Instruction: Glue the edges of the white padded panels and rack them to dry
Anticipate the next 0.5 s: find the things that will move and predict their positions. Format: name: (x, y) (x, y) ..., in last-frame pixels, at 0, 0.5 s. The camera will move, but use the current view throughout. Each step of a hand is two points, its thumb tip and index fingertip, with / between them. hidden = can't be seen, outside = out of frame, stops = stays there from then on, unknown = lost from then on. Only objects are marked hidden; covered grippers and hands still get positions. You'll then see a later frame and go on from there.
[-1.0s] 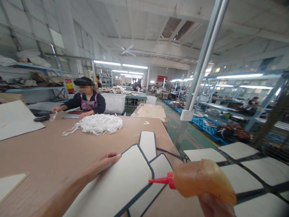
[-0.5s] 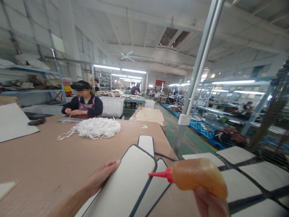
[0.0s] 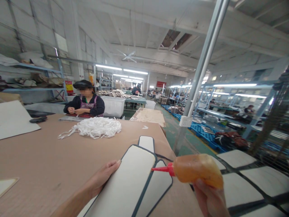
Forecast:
amber glue bottle with red nozzle: (194, 169) (188, 176)
right hand: (197, 179)/(203, 161) (191, 184)/(195, 166)

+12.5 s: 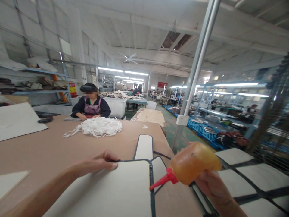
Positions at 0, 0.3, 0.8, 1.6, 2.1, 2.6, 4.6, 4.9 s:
amber glue bottle with red nozzle: (191, 163) (194, 168) (197, 176) (201, 183) (195, 178) (185, 181) (177, 174) (190, 160)
white padded panel with dark trim: (108, 192) (105, 193) (104, 195) (115, 182) (121, 180) (119, 185) (114, 179) (123, 170)
left hand: (120, 167)/(124, 171) (119, 164)/(124, 164) (117, 163)/(124, 164) (117, 160)/(123, 161) (119, 161)/(124, 161) (120, 161)/(122, 167) (120, 149)/(118, 152) (117, 158)/(117, 160)
right hand: (198, 170)/(191, 148) (199, 173)/(192, 153) (208, 178)/(198, 150) (204, 188)/(210, 164) (197, 190)/(206, 162) (187, 192)/(194, 164) (181, 182)/(181, 167) (194, 165)/(197, 155)

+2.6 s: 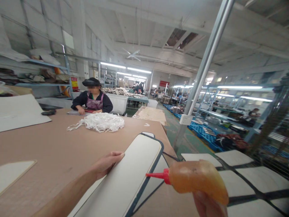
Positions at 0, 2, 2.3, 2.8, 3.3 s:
amber glue bottle with red nozzle: (194, 177) (185, 170) (199, 158) (177, 159) (168, 175)
white padded panel with dark trim: (127, 178) (121, 172) (130, 165) (136, 170) (131, 170)
left hand: (128, 156)/(129, 161) (127, 144)/(124, 147) (125, 153)/(124, 154) (132, 157)/(132, 159) (129, 155)/(130, 155)
right hand: (197, 187)/(202, 162) (189, 178)/(188, 164) (203, 163)/(206, 154) (180, 165)/(189, 150) (172, 177)/(177, 162)

